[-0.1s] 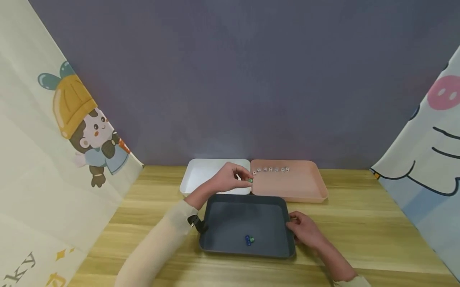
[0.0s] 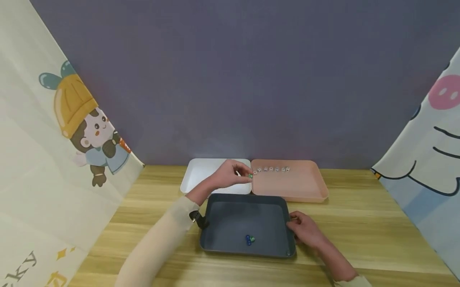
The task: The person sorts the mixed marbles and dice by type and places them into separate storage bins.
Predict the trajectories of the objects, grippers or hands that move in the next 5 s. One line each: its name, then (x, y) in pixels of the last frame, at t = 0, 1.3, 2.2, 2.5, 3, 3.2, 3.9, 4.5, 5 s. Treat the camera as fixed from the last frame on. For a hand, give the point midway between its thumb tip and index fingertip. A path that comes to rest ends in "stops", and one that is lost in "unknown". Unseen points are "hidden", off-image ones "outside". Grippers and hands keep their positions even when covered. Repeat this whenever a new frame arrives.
green glass marble: (251, 176) (236, 162) (245, 164) stops
left hand: (254, 179) (240, 164) (242, 165) (247, 172) (252, 204) (253, 221) (254, 236) (254, 243) (253, 238)

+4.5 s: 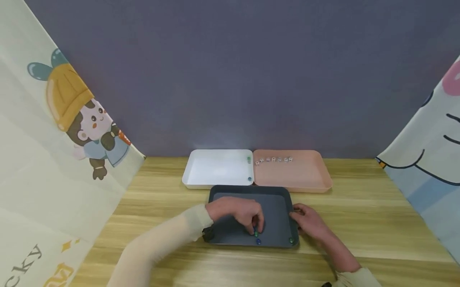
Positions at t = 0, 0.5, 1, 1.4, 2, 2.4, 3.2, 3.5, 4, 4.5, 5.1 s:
blue glass marble: (255, 230) (255, 227) (261, 215) (264, 201) (256, 192) (251, 188) (244, 150) (241, 149) (237, 154) (238, 157) (242, 158)
left hand: (258, 235) (257, 231) (265, 219) (268, 205) (260, 196) (254, 192) (248, 152) (245, 151) (242, 155) (242, 157) (250, 169)

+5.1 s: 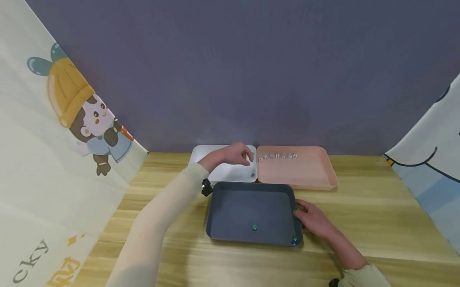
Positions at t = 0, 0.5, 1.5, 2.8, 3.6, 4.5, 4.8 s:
green glass marble: (254, 227) (254, 227) (255, 226) (258, 199) (238, 183) (244, 142) (246, 140)
left hand: (253, 164) (257, 213) (258, 231) (261, 201) (241, 186) (248, 145) (250, 142)

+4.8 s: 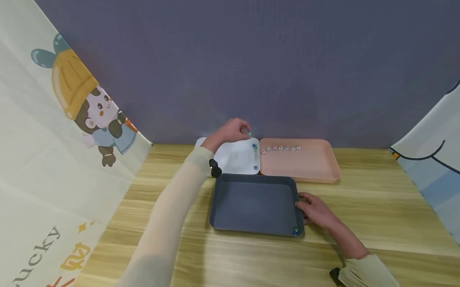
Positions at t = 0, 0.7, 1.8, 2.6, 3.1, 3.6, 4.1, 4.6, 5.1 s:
green glass marble: (249, 133) (250, 143) (252, 149) stops
green glass marble: (297, 230) (297, 230) (297, 230) (297, 230) (297, 230) (297, 230) (297, 230) (294, 227) (285, 216)
left hand: (253, 135) (253, 144) (258, 144) (273, 190) (290, 221) (294, 232) (295, 234) (296, 233) (287, 220)

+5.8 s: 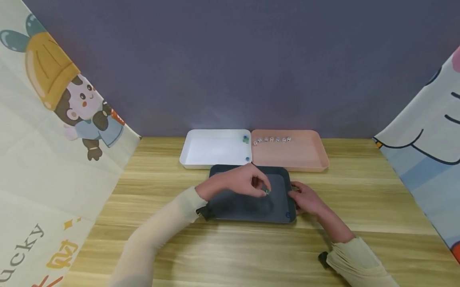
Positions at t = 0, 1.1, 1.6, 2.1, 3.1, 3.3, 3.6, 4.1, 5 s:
green glass marble: (267, 191) (247, 172) (234, 150) (235, 128) (236, 135) (237, 138) (242, 139) stops
left hand: (270, 195) (250, 174) (238, 152) (238, 130) (238, 136) (238, 137) (239, 138) (263, 160) (289, 226)

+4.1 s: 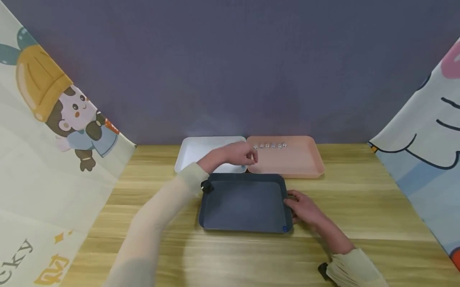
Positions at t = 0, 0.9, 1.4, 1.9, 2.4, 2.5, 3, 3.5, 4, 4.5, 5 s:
blue glass marble: (285, 229) (285, 229) (281, 226) (282, 217) (279, 195) (277, 192) (264, 185) (257, 174) (242, 146) (240, 134) (235, 137)
left hand: (259, 164) (287, 230) (282, 233) (286, 221) (284, 198) (282, 195) (269, 188) (261, 177) (246, 150) (242, 136) (237, 139)

